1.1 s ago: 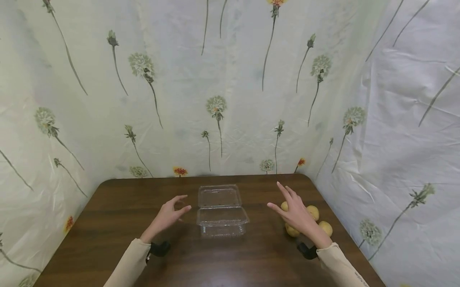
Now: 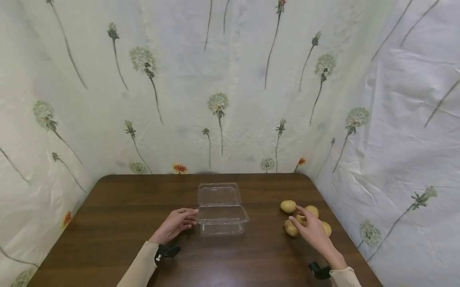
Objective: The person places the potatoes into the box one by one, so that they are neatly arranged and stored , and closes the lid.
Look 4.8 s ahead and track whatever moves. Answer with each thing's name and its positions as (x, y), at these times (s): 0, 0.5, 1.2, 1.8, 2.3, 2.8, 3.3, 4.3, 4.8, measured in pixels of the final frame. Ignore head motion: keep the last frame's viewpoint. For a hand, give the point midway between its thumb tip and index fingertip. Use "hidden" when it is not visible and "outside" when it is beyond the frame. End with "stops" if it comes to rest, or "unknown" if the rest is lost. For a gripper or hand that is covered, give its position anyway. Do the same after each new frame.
small brownish potato: (290, 228) (290, 228) (290, 228) (289, 227) (289, 228) (288, 226) (287, 221) (274, 208) (268, 204)
right hand: (299, 208) (297, 214) (295, 221) (293, 221) (293, 222) (292, 222) (291, 215) (279, 203) (273, 200)

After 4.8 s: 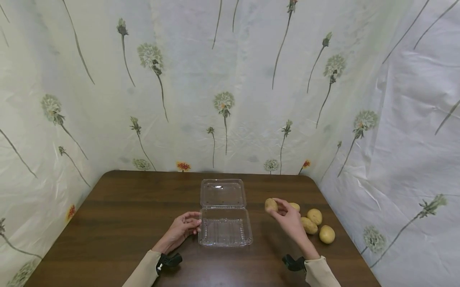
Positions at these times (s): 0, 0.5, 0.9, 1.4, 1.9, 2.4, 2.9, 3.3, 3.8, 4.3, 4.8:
small brownish potato: (272, 206) (265, 204) (254, 202) (237, 199) (225, 204) (218, 208) (211, 215) (210, 217) (210, 220) stops
right hand: (277, 201) (271, 200) (260, 198) (244, 195) (233, 200) (225, 205) (219, 212) (219, 214) (218, 216) stops

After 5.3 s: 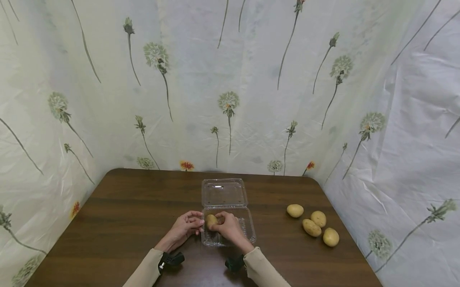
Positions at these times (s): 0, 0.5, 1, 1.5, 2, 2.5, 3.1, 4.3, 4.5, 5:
right hand: (223, 219) (224, 219) (228, 216) (238, 210) (249, 206) (266, 201) (284, 201) (298, 199) (300, 200) (301, 203)

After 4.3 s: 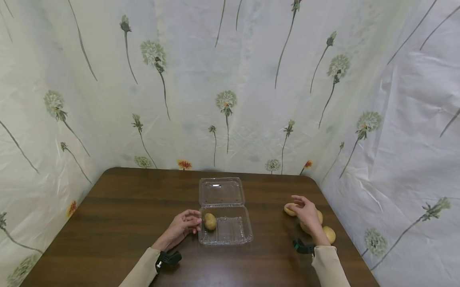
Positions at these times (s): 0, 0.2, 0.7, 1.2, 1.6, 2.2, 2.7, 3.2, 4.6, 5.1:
smooth pale yellow potato: (290, 209) (290, 209) (290, 209) (291, 209) (291, 209) (290, 209) (290, 209) (291, 207) (277, 197) (268, 196)
right hand: (295, 198) (297, 199) (298, 202) (298, 203) (298, 204) (297, 205) (296, 205) (297, 203) (285, 194) (277, 193)

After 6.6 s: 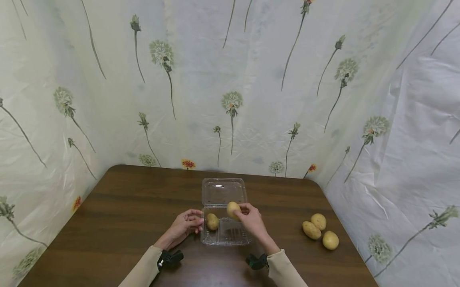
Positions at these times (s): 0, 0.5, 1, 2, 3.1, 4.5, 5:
smooth pale yellow potato: (234, 210) (226, 216) (225, 219) stops
right hand: (243, 206) (237, 211) (236, 214) (234, 215) (235, 212) (248, 206) (260, 205)

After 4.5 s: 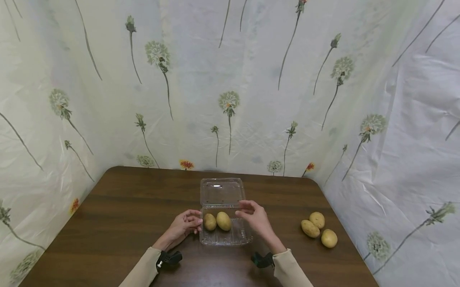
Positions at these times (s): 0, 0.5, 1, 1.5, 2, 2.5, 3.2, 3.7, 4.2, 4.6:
right hand: (246, 205) (258, 204) (269, 204) (283, 204) (296, 206) (304, 206) (316, 211) (316, 215) (316, 222) (309, 223)

